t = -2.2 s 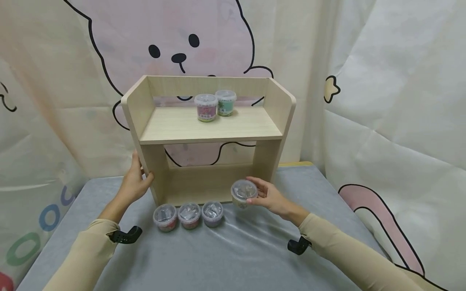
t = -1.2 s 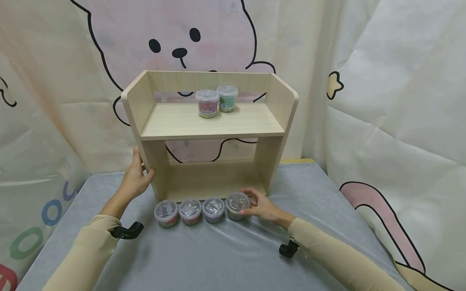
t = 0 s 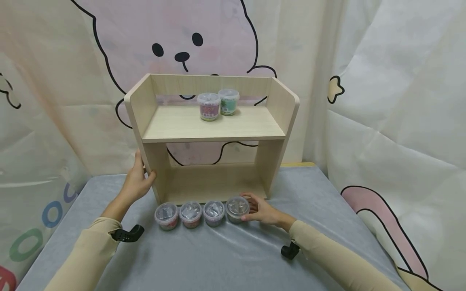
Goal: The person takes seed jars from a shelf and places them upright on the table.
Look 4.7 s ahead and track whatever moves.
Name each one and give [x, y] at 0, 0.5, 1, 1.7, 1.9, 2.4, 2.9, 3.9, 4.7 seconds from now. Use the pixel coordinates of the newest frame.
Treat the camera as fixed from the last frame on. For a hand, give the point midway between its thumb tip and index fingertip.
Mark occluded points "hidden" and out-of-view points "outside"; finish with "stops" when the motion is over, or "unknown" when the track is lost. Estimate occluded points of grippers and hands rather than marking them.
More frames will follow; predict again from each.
right hand: [243, 207] [246, 198] [242, 189] [238, 169] [238, 159] [235, 128] [225, 107] [214, 96] [210, 100]

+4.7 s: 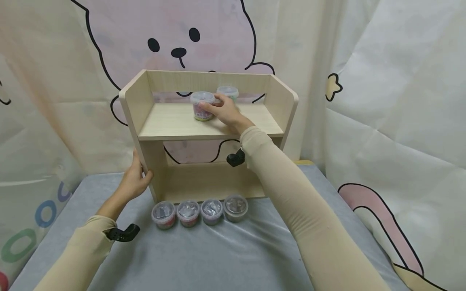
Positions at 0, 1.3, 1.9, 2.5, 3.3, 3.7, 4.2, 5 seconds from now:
seed jar with purple label: [202, 106] [236, 121] [248, 140] [253, 156] [258, 180] [259, 192] [259, 204] [258, 206]
right hand: [208, 97] [241, 112] [255, 133] [260, 151] [263, 178] [265, 190] [265, 201] [267, 199]

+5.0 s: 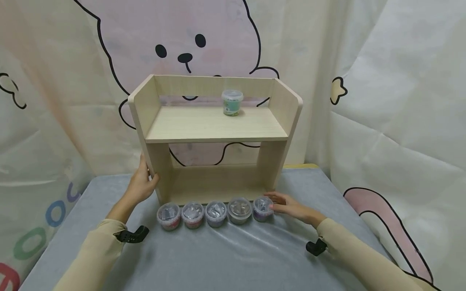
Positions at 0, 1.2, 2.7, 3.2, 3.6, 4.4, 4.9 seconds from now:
right hand: [271, 202] [263, 161] [250, 107] [243, 96] [242, 92] [236, 94] [237, 93]

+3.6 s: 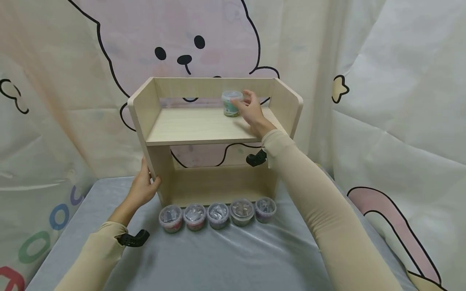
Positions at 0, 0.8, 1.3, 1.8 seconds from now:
right hand: [242, 93] [236, 95] [237, 94] [231, 96]

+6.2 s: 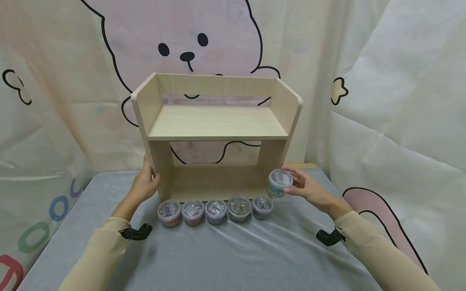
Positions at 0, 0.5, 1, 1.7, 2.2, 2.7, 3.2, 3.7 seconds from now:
seed jar with teal label: [280, 183] [285, 191] [287, 198] [284, 205] stops
right hand: [286, 180] [291, 188] [293, 196] [291, 203] [291, 206] [291, 205] [291, 202] [293, 190]

